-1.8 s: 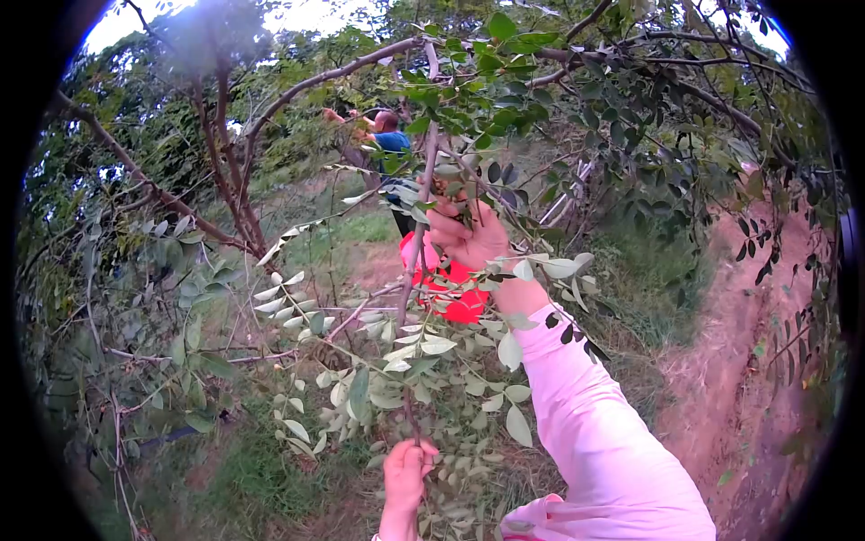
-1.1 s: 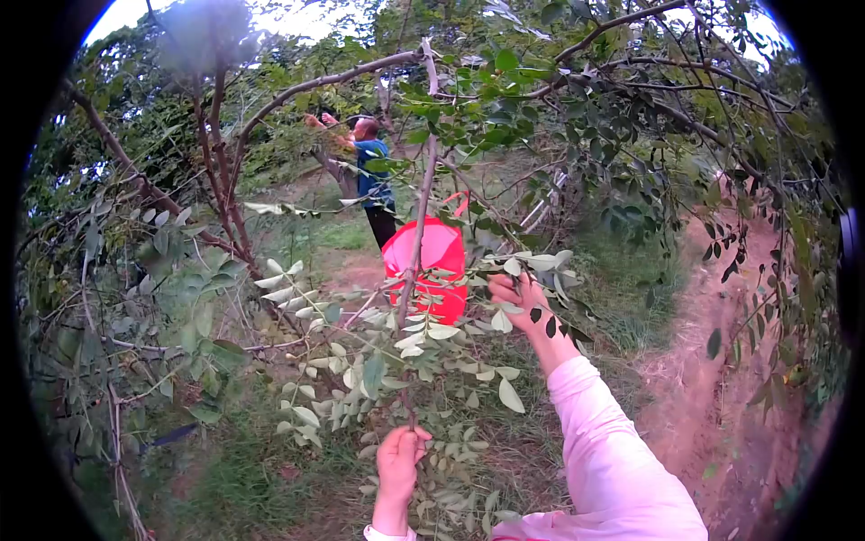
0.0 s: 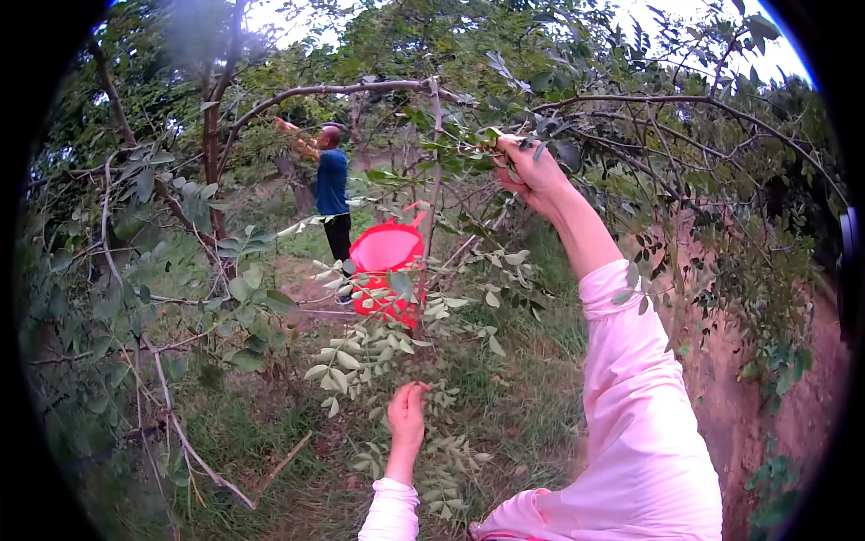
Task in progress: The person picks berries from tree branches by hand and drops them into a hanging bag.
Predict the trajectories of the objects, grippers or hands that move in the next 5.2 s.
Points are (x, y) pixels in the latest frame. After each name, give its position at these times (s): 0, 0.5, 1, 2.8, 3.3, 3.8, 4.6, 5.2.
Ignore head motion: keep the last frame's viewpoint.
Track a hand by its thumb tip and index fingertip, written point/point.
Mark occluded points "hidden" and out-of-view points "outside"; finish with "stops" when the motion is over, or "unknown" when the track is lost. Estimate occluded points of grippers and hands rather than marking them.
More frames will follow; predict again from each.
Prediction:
bunch of berries with leaves: (503, 156) (504, 152) (501, 167) hidden hidden hidden (642, 536) (607, 483)
dark-leaved sprig with berries: hidden hidden hidden hidden hidden hidden (659, 530) (624, 474)
right hand: (499, 136)/(488, 144) (496, 113)/(506, 152) (475, 165)/(477, 167) unknown

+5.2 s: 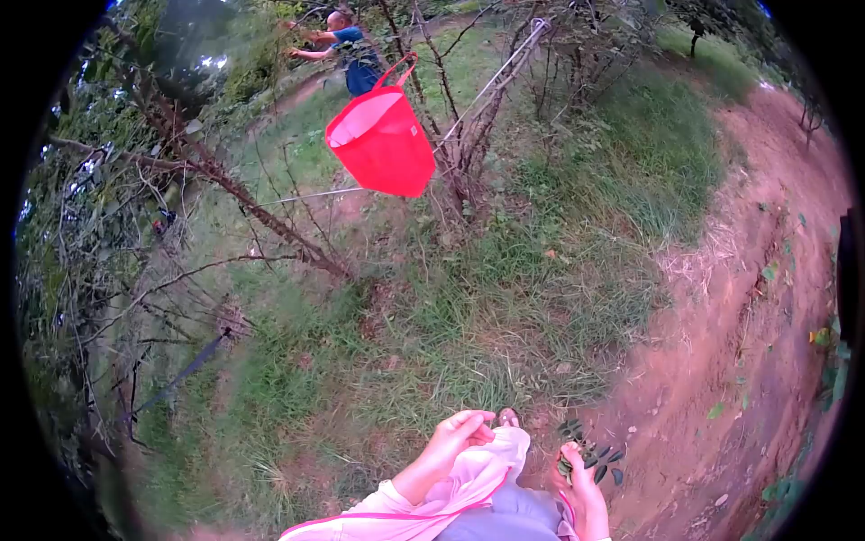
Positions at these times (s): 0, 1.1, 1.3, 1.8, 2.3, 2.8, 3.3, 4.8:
bunch of berries with leaves: (573, 463) (452, 266) (464, 242) (427, 238) (391, 238) (396, 187) (365, 88) (367, 117)
dark-leaved sprig with berries: (603, 460) (475, 247) (484, 221) (440, 222) (371, 230) (365, 245) (366, 294) (373, 310)
left hand: (478, 419)/(490, 418) (408, 262)/(403, 261) (430, 236)/(424, 236) (404, 231)/(408, 234) (357, 242)/(361, 241) (353, 251)/(355, 246) (356, 294)/(354, 288) (361, 310)/(358, 304)
right hand: (565, 450)/(563, 459) (435, 275)/(448, 278) (449, 250)/(461, 255) (415, 243)/(425, 251) (380, 244)/(388, 252) (386, 185)/(391, 193) (360, 85)/(361, 87) (364, 113)/(363, 116)

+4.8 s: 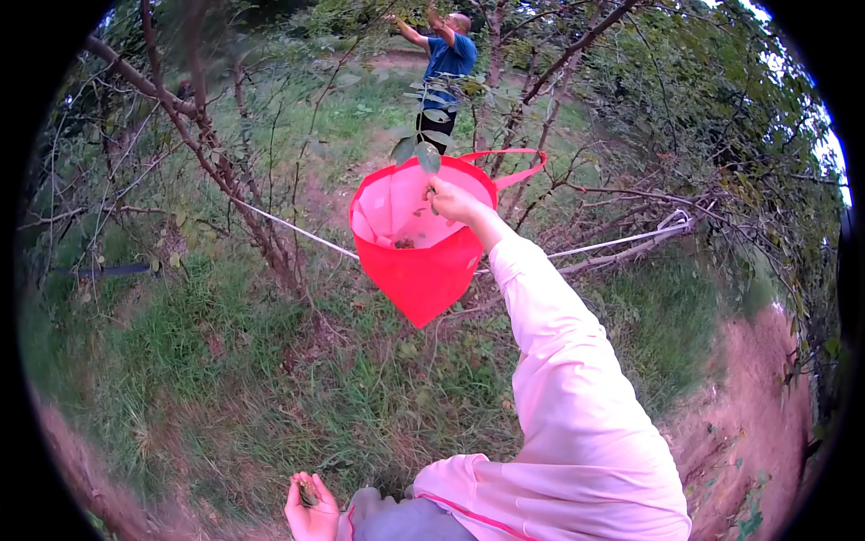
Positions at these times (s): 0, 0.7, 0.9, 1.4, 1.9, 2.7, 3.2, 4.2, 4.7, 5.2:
dark-leaved sprig with berries: (307, 492) (291, 444) (313, 437) (362, 434) (266, 415) (321, 450) hidden hidden hidden hidden
left hand: (292, 482)/(292, 475) (278, 457)/(281, 453) (286, 447)/(291, 443) (324, 442)/(328, 440) (254, 440)/(256, 440) (324, 456)/(318, 454) (272, 457)/(254, 452) (327, 479)/(316, 463) unknown
right hand: (430, 190)/(426, 192) (393, 370)/(386, 360) (376, 426)/(370, 411) (349, 451)/(349, 452) (362, 477)/(358, 486) (353, 453)/(361, 466) (395, 439)/(387, 446) (499, 170)/(501, 164) unknown

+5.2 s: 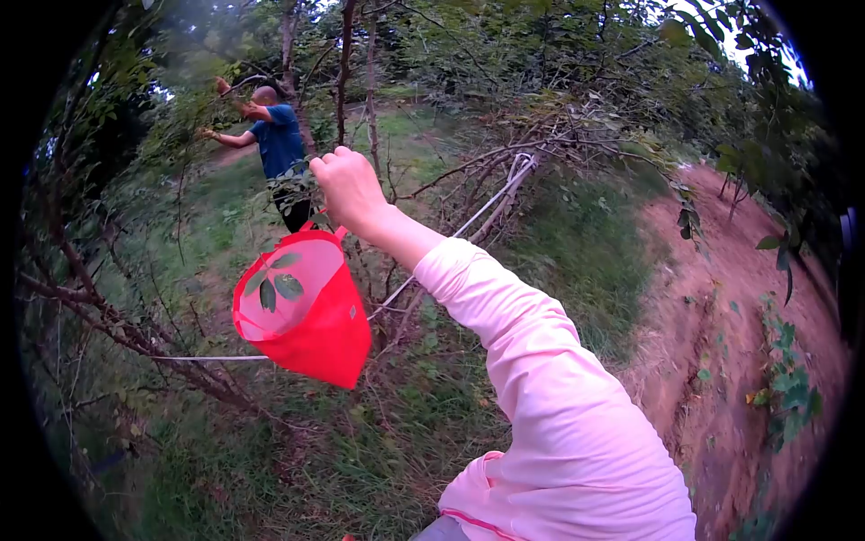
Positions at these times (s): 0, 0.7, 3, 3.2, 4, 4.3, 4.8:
right hand: (328, 182)/(326, 178) (315, 209)/(310, 200) unknown

